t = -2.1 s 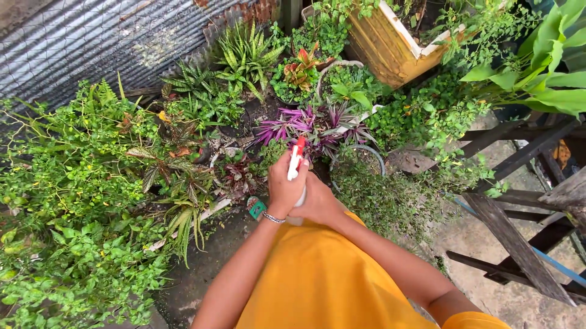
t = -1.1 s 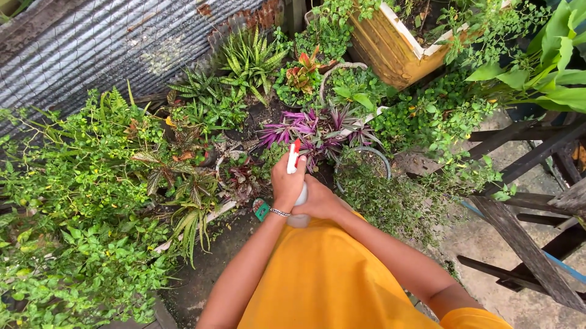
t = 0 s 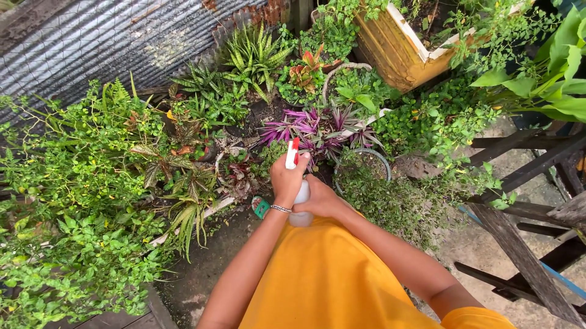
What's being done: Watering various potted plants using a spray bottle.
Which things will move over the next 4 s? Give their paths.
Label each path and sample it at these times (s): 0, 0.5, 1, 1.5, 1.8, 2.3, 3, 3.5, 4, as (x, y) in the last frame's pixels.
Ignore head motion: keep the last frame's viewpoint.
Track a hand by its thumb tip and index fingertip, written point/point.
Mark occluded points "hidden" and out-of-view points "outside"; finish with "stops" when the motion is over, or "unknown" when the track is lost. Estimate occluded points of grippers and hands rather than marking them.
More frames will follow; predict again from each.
left hand: (306, 155)/(300, 161) (303, 153)/(298, 161) (292, 153)/(292, 164) (292, 152)/(293, 160) (290, 153)/(290, 160) (287, 154)/(287, 160) (288, 154)/(287, 162) stops

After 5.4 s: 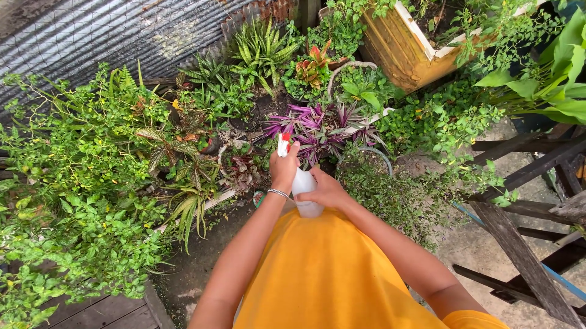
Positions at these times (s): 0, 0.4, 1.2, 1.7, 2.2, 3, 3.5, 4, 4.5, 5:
left hand: (297, 143)/(296, 155) (299, 145)/(296, 152) (296, 144)/(298, 154) (291, 144)/(293, 151) (296, 143)/(299, 150) (294, 143)/(288, 146) (298, 146)/(292, 142) (304, 146)/(299, 144) stops
right hand: (298, 199)/(308, 180) (298, 199)/(309, 179) (298, 198)/(305, 178) (297, 197)/(305, 177) (299, 196)/(305, 174) (296, 196)/(287, 167) (299, 197)/(290, 171) (299, 197)/(293, 159) (301, 197)/(292, 164) (300, 195)/(292, 158)

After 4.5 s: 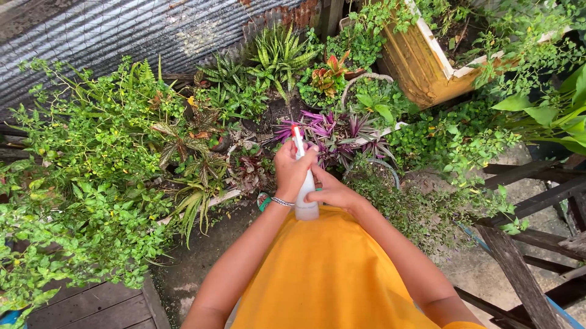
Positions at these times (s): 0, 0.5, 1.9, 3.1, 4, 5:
white spray bottle with red trigger: (306, 179) (304, 178) (286, 181) (245, 142) (239, 145) (240, 144)
left hand: (315, 148)/(308, 147) (314, 146)/(307, 149) (284, 147)/(278, 158) (241, 106)/(234, 116) (235, 110)/(227, 112) (235, 109)/(231, 117)
right hand: (306, 200)/(300, 166) (305, 198)/(301, 160) (294, 198)/(281, 174) (252, 160)/(245, 140) (247, 162)/(239, 144) (245, 161)/(240, 143)

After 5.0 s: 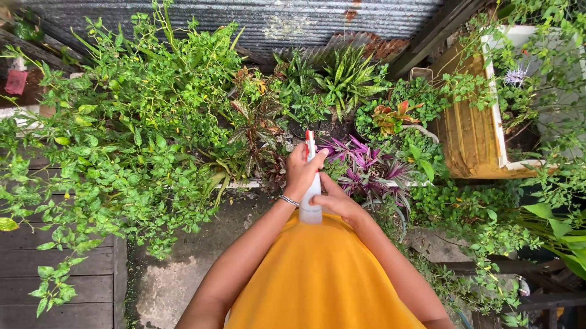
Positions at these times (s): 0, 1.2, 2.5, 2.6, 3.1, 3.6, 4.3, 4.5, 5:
white spray bottle with red trigger: (313, 182) (312, 181) (476, 223) (483, 222) (433, 204) (437, 197) (427, 196) stops
left hand: (326, 150)/(317, 154) (324, 151)/(317, 151) (364, 170)/(360, 163) (343, 156)/(342, 154) (314, 158)/(319, 158) (254, 168)/(263, 168) (239, 176)/(249, 177) (237, 177)/(248, 179) (227, 241)/(219, 244)
right hand: (312, 200)/(309, 177) (310, 200)/(310, 174) (507, 225)/(527, 219) (515, 215)/(526, 208) (485, 184)/(473, 181) (485, 165)/(459, 167) (477, 160)/(452, 161) (475, 162)/(447, 168) (478, 163)/(454, 167)

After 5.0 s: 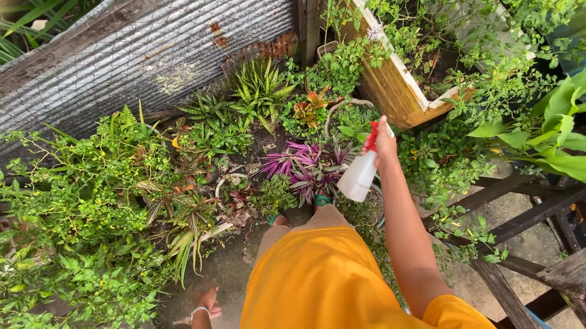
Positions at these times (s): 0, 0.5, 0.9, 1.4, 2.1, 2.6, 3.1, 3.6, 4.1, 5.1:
white spray bottle with red trigger: (363, 169) (362, 166) (362, 165) (365, 164) (370, 160) (369, 157) (370, 154) (367, 148) (371, 119) (361, 150)
left hand: (218, 286)/(215, 292) (238, 258)/(237, 260) (239, 267)/(238, 271) (242, 261)/(243, 261) (245, 261)/(246, 262) (245, 258)/(244, 257) (247, 262)/(248, 261) (247, 258)/(247, 257) (251, 258)/(252, 253) (251, 258)/(253, 256)
right hand: (385, 116)/(370, 129) (386, 116)/(373, 127) (379, 115)/(367, 129) (381, 112)/(369, 129) (389, 106)/(374, 115) (386, 103)/(372, 111) (384, 99)/(371, 107) (380, 94)/(370, 106) (404, 70)/(383, 71) (376, 99)/(364, 115)

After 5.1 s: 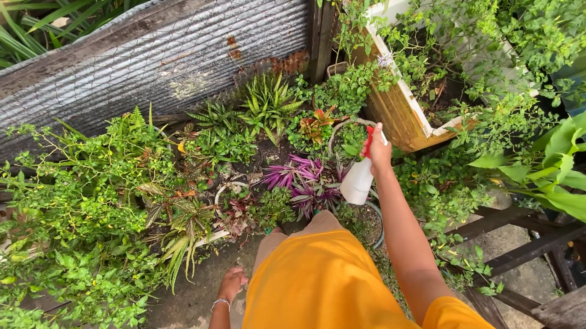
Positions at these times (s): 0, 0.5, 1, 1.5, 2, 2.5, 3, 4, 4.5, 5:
white spray bottle with red trigger: (362, 173) (362, 175) (365, 187) (365, 199) (364, 196) (365, 185) (367, 181) (370, 177) (366, 178) (365, 178)
left hand: (243, 271)/(245, 268) (242, 273)/(243, 270) (236, 278)/(238, 275) (233, 271)/(235, 268) (230, 272)/(232, 268) (229, 278)/(231, 275) stops
right hand: (380, 124)/(367, 138) (379, 125)/(365, 139) (379, 140)/(369, 147) (382, 154)/(373, 168) (379, 149)/(371, 160) (378, 137)/(369, 148) (382, 131)/(375, 143) (377, 125)/(372, 137) (373, 128)/(366, 141) (375, 129)/(367, 141)

